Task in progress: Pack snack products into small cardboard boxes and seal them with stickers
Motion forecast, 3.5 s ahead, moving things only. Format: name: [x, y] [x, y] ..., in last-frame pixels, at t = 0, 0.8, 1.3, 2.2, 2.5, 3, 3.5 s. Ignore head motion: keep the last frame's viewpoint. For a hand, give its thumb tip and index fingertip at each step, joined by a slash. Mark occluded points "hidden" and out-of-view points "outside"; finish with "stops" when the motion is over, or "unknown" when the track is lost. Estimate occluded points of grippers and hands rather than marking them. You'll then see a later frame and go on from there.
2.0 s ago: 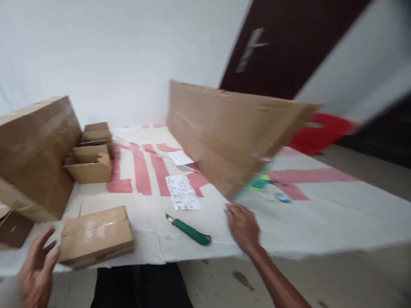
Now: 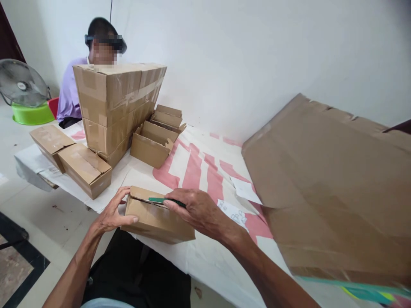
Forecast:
small cardboard box: [159, 217] [160, 214] [164, 208] [167, 208] [167, 207] [169, 208] [171, 208]
green utility knife: [166, 202] [217, 216] [219, 243] [258, 268] stops
left hand: [137, 219]/[137, 194] [136, 217]/[135, 188] [141, 219]/[137, 177] [151, 220]/[142, 173] [151, 211]/[141, 171] [146, 202]/[138, 177] [135, 208]/[133, 180]
right hand: [166, 199]/[164, 206] [210, 212]/[215, 222] [214, 240]/[211, 235] [184, 223]/[180, 221] [186, 210]/[184, 202] [200, 208]/[191, 211] [177, 217]/[174, 210]

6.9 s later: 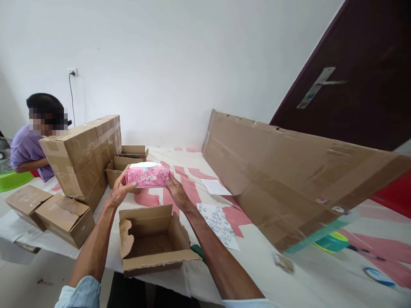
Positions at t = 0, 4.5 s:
small cardboard box: [153, 241] [126, 185]
left hand: [137, 183]/[131, 165] [115, 201]/[106, 190]
right hand: [165, 176]/[159, 167] [150, 189]/[145, 190]

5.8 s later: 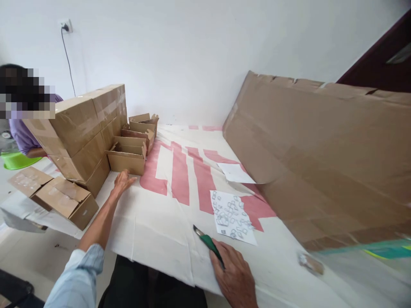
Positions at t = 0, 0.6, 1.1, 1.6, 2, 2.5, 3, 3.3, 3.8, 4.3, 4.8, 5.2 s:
small cardboard box: [67, 202] [70, 195] [71, 201] [123, 223] [149, 228] [163, 231] [153, 228] [151, 227] [151, 228] [154, 229] [153, 235] [152, 238]
small white sticker: hidden hidden [85, 210] hidden hidden hidden [128, 215] [128, 216] [129, 217] [138, 219] [143, 213] [144, 213]
left hand: [136, 178]/[132, 175] [77, 210]/[90, 183] [67, 220]/[96, 190] [149, 237]/[157, 203] [126, 232]/[117, 186] [132, 254]/[129, 214] [133, 252]/[127, 216] [132, 252]/[127, 214] [131, 254]/[127, 215] [135, 255]/[133, 216] [146, 259]/[143, 219] [146, 260]/[144, 219]
right hand: [214, 253]/[210, 241] [216, 245]/[212, 234] [215, 254]/[212, 241] [215, 258]/[210, 243] [215, 258]/[211, 244] [215, 260]/[213, 246] [214, 260]/[214, 247] [213, 259]/[213, 247] [212, 260]/[211, 247] [175, 223]/[166, 216] [149, 213]/[152, 220] [151, 216]/[154, 226]

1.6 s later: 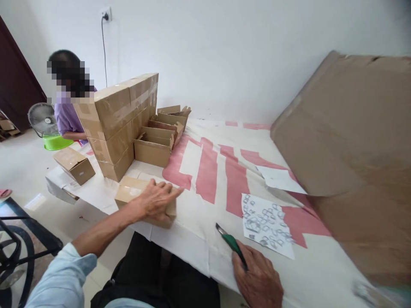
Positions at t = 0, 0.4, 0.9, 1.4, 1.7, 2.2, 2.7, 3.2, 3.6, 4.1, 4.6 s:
small cardboard box: [145, 203] [173, 209] [183, 216] [175, 211] [173, 210] [173, 210] [178, 211] [176, 216] [175, 218] [176, 219] [171, 205]
small white sticker: hidden hidden hidden [151, 196] [151, 197] [153, 198] [161, 200] [169, 195] [169, 196] hidden hidden
left hand: [169, 219]/[182, 190] [152, 208]/[144, 168] [151, 230]/[151, 197] [154, 228]/[150, 197] [153, 228]/[151, 195] [152, 229]/[151, 196] [156, 230]/[158, 197] [167, 234]/[168, 200] [167, 235]/[169, 201] [168, 236]/[171, 201] [147, 218]/[146, 190]
right hand: [236, 254]/[233, 239] [236, 253]/[234, 240] [236, 255]/[236, 243] [235, 255]/[237, 244] [235, 254]/[235, 244] [233, 254]/[234, 243] [203, 206]/[194, 199] [175, 196]/[176, 202] [176, 198]/[178, 208] [183, 197]/[179, 204] [265, 185]/[264, 192]

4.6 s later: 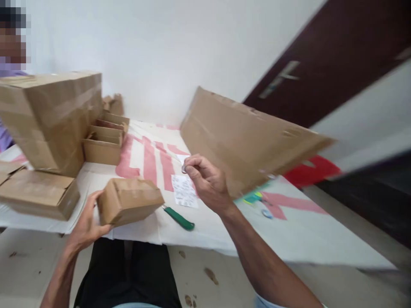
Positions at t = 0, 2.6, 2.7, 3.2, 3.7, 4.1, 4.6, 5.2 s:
green utility knife: [179, 218] [179, 218] [179, 218] [177, 217] [175, 199] [136, 196] [127, 193] [124, 197]
small cardboard box: [130, 201] hidden [122, 201] [128, 203] [128, 205] [127, 209] stops
right hand: [189, 167]/[189, 172] [204, 202]/[201, 202] [205, 203]/[202, 203] [177, 216]/[180, 215] [175, 204]/[171, 202] [134, 195]/[129, 198] [125, 192]/[125, 198] [121, 196]/[126, 200]

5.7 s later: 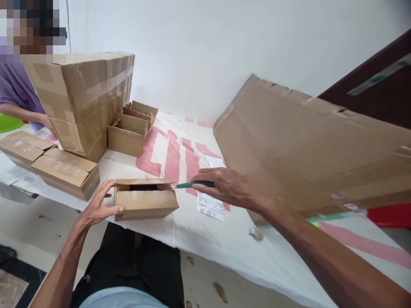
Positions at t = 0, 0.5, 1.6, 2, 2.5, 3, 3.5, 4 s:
green utility knife: [193, 184] [193, 220] [206, 232] stops
purple soft pack: hidden [171, 194] [171, 194] [171, 194] [155, 198] [147, 200] [157, 200] [200, 189]
left hand: [122, 207]/[120, 184] [123, 206]/[120, 173] [131, 218]/[120, 170] [129, 219]/[117, 172] [128, 218]/[117, 172] [129, 219]/[117, 174] [128, 211]/[123, 183] [134, 206]/[133, 174]
right hand: [192, 184]/[191, 186] [194, 222]/[193, 219] [164, 206]/[165, 198] [187, 190]/[183, 182] [163, 196]/[163, 200] [157, 197]/[158, 201] [158, 187]/[158, 193] [171, 165]/[174, 170]

